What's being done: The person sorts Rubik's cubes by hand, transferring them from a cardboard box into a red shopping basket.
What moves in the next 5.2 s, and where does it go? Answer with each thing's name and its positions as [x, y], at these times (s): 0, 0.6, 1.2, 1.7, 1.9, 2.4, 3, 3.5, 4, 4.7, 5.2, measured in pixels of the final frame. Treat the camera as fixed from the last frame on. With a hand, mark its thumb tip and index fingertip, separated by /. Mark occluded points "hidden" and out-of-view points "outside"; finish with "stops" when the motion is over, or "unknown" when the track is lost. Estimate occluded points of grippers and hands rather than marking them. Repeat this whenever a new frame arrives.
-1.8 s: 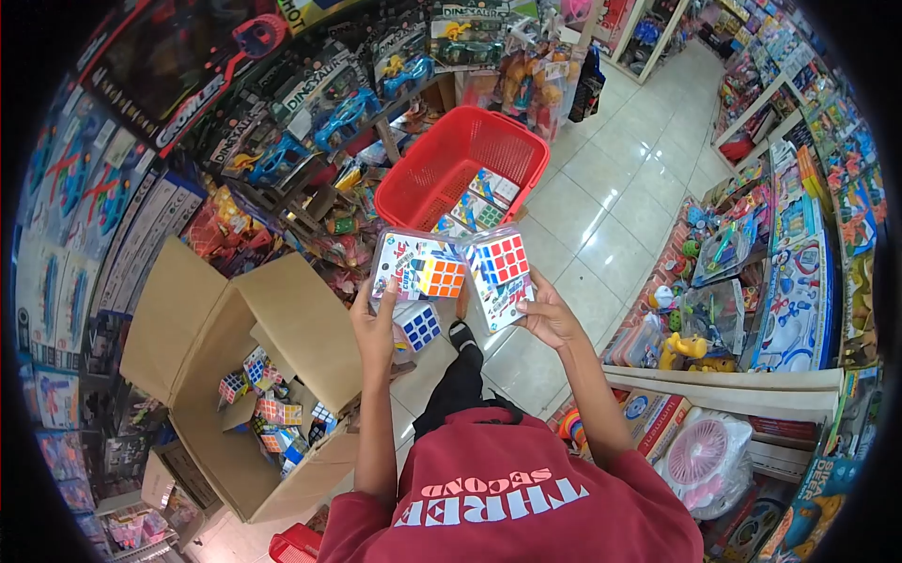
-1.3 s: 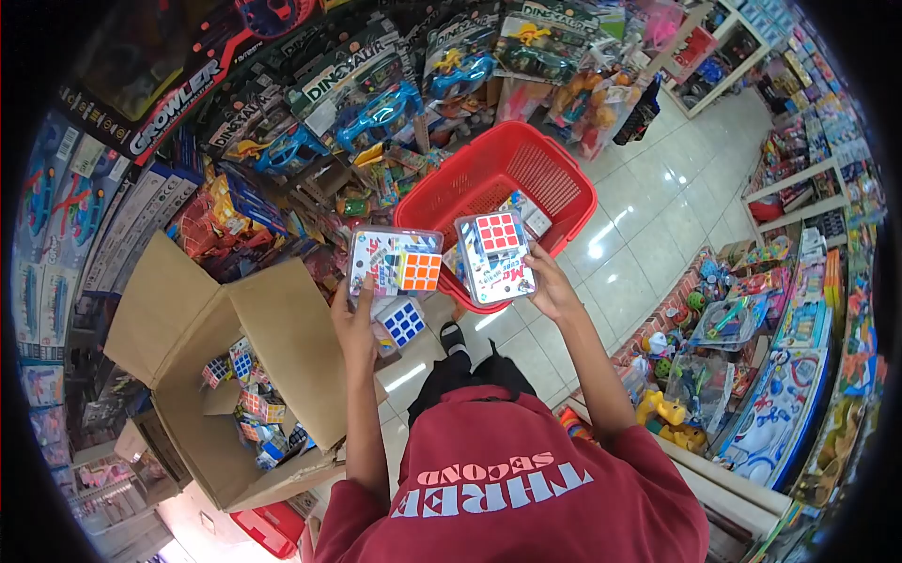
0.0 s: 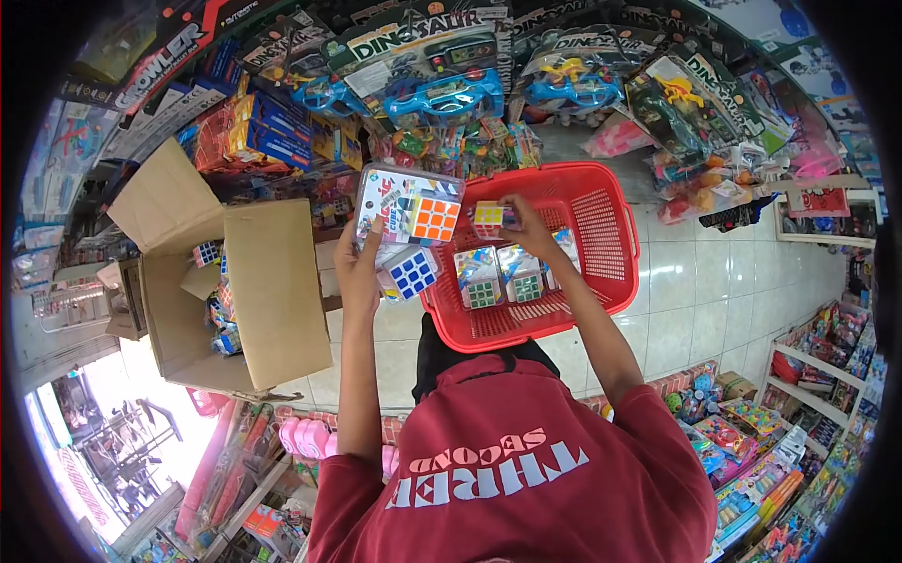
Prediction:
red-faced cube in blister pack: [490, 220] [466, 233] hidden hidden hidden [472, 243] stops
orange-faced cube in blister pack: [411, 208] [408, 202] [429, 204] [495, 199] [542, 193] [517, 220] [508, 229] hidden hidden hidden [510, 230]
blue and green cube in blue-yellow packaging: [410, 272] [412, 266] [426, 269] [479, 263] [468, 259] [442, 256] [445, 263] [481, 251] [535, 231] [556, 225] [560, 212]
left hand: [377, 223]/[378, 211] [377, 219]/[377, 208] [394, 218]/[395, 207] [461, 213]/[461, 199] [440, 213]/[448, 207] [400, 220]/[413, 209] [406, 230]/[420, 218] [451, 223]/[456, 198] [523, 234]/[526, 198] [531, 256]/[548, 240] [505, 285]/[503, 262]
right hand: [496, 232]/[501, 203] [473, 235]/[477, 211] [475, 231]/[473, 217] [520, 218]/[527, 185] [560, 210]/[576, 177] [521, 229]/[522, 202] [509, 228]/[504, 206] [507, 220]/[501, 214] [545, 230]/[541, 213] [559, 229]/[561, 208] [571, 223]/[572, 202]

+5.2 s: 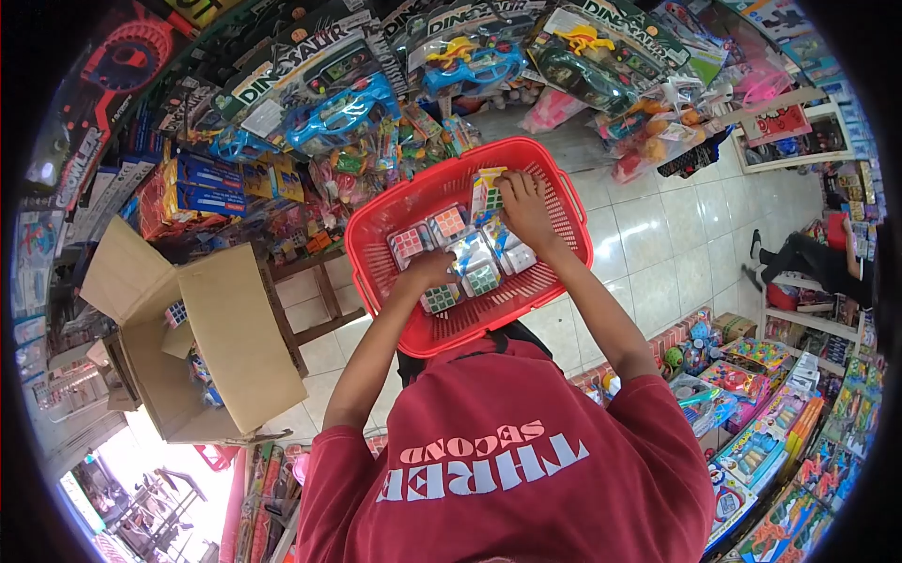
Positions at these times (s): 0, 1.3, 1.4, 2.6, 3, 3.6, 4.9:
left hand: [457, 281]/[451, 259] [451, 230]/[454, 210] [451, 232]/[454, 211] [450, 305]/[441, 272] [440, 301]/[429, 274] [434, 271]/[418, 262] [395, 406]/[395, 405]
right hand: [505, 205]/[500, 183] [487, 219]/[490, 187] [487, 220]/[491, 187] [475, 290]/[481, 256] [468, 286]/[472, 251] [436, 275]/[441, 252] [431, 363]/[434, 356]

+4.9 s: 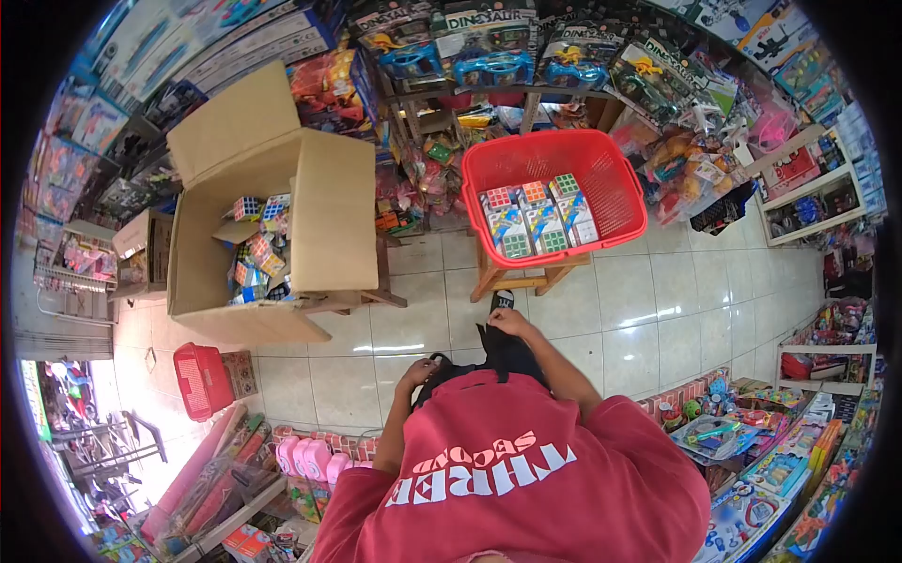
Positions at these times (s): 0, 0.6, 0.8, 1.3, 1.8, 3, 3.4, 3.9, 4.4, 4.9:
small wrapped cube with orange face: hidden hidden hidden [265, 247] [265, 247] [265, 247] [265, 247] [240, 226] [245, 236] [244, 236]
left hand: [437, 363]/[435, 366] [397, 399]/[397, 399] [361, 382]/[360, 377] [221, 277]/[222, 269] [235, 270]/[237, 258] [232, 257]/[239, 234] [236, 262]/[243, 240] [218, 239]/[230, 219] [224, 256]/[228, 228] [220, 259]/[226, 233]
right hand: [487, 322]/[489, 319] [454, 343]/[460, 341] [425, 354]/[432, 350] [252, 282]/[265, 283] [252, 279]/[258, 262] [270, 282]/[280, 254] [264, 269]/[271, 235] [228, 228]/[240, 222] [250, 258]/[251, 232] [246, 260]/[258, 242]

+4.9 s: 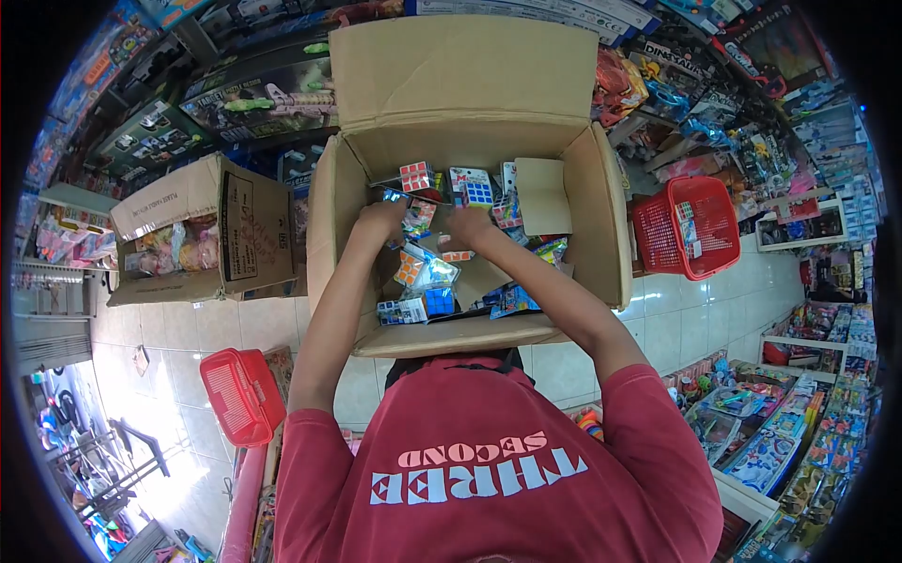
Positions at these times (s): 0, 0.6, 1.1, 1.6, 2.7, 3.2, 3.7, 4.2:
small wrapped cube with yellow, red and blue faces: hidden hidden hidden [471, 206] [563, 246] [694, 319] [697, 362] [713, 314]
small wrapped cube with orange face: [419, 215] [410, 229] [427, 214] [434, 210] [504, 210] [649, 274] [681, 327] [696, 285]
small wrapped cube with red and green faces: hidden hidden [444, 219] [450, 230] [510, 249] [663, 320] [688, 356] [707, 308]
left hand: [396, 247]/[397, 209] [393, 249]/[388, 216] [434, 242]/[436, 202] [442, 247]/[441, 214] [511, 283]/[513, 229] [658, 349]/[664, 299] [683, 375]/[690, 345] [707, 325]/[706, 299]
right hand: [445, 251]/[454, 228] [424, 243]/[423, 212] [451, 212]/[439, 198] [467, 199]/[460, 200] [573, 236]/[564, 215] [702, 309]/[691, 297] [703, 354]/[700, 346] [716, 318]/[714, 302]

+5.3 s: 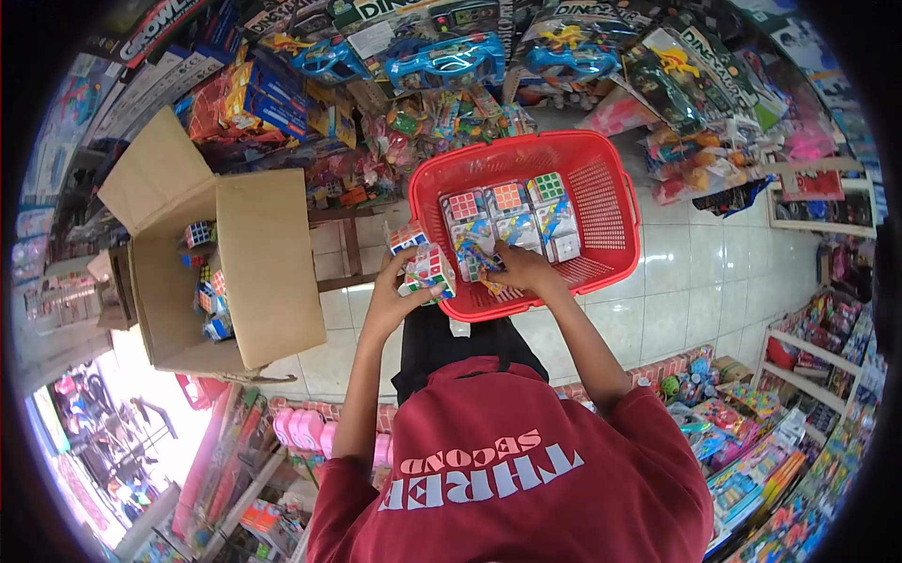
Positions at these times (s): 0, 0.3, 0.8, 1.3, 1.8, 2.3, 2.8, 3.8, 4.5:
small wrapped cube with yellow, red and blue faces: [483, 263] [472, 253] [467, 242] [463, 238] [470, 275] stops
small wrapped cube with orange face: [407, 238] [406, 231] [408, 208] [404, 210] [405, 208] [407, 209] [492, 218] [504, 254] [502, 252]
small wrapped cube with red and green faces: [428, 270] [431, 258] [434, 233] [430, 233] [432, 233] [431, 233] [503, 260] [472, 215] [470, 216]
left hand: [437, 290]/[423, 254] [439, 275]/[420, 243] [445, 251]/[425, 219] [437, 248]/[415, 218] [443, 248]/[422, 216] [444, 249]/[422, 218] [498, 288]/[500, 239] [484, 234]/[461, 204] [482, 234]/[457, 204]
right hand: [485, 280]/[501, 250] [478, 276]/[486, 244] [469, 263]/[472, 228] [468, 263]/[456, 223] [474, 285]/[463, 260] [474, 283]/[469, 260] [495, 212]/[479, 200] [506, 258]/[504, 238] [502, 254]/[502, 238]

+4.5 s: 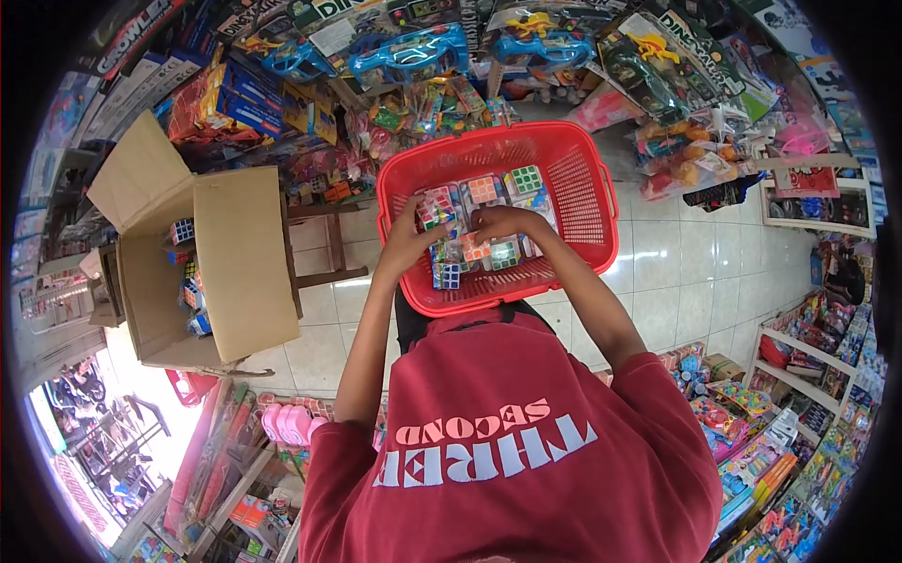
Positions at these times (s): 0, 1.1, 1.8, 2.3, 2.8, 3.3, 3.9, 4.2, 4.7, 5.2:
small wrapped cube with orange face: [475, 246] hidden [486, 264] [485, 263] stops
small wrapped cube with red and green faces: [437, 210] [458, 248] [461, 250] [469, 207] [465, 199] [468, 205] [460, 195] [457, 197] [466, 192] [466, 192]
left hand: [448, 228]/[426, 197] [471, 245]/[457, 226] [471, 245]/[456, 243] [479, 228]/[461, 199] [464, 232]/[443, 186] [460, 215]/[451, 199] [442, 206]/[445, 202] [436, 212]/[441, 200] [463, 264]/[444, 239] [451, 253]/[449, 239]
right hand: [475, 248]/[476, 232] [483, 283]/[477, 252] [483, 274]/[475, 252] [472, 207]/[469, 196] [480, 196]/[478, 179] [478, 222]/[465, 189] [474, 209]/[458, 178] [473, 209]/[456, 180] [480, 206]/[480, 179] [492, 280]/[473, 253]

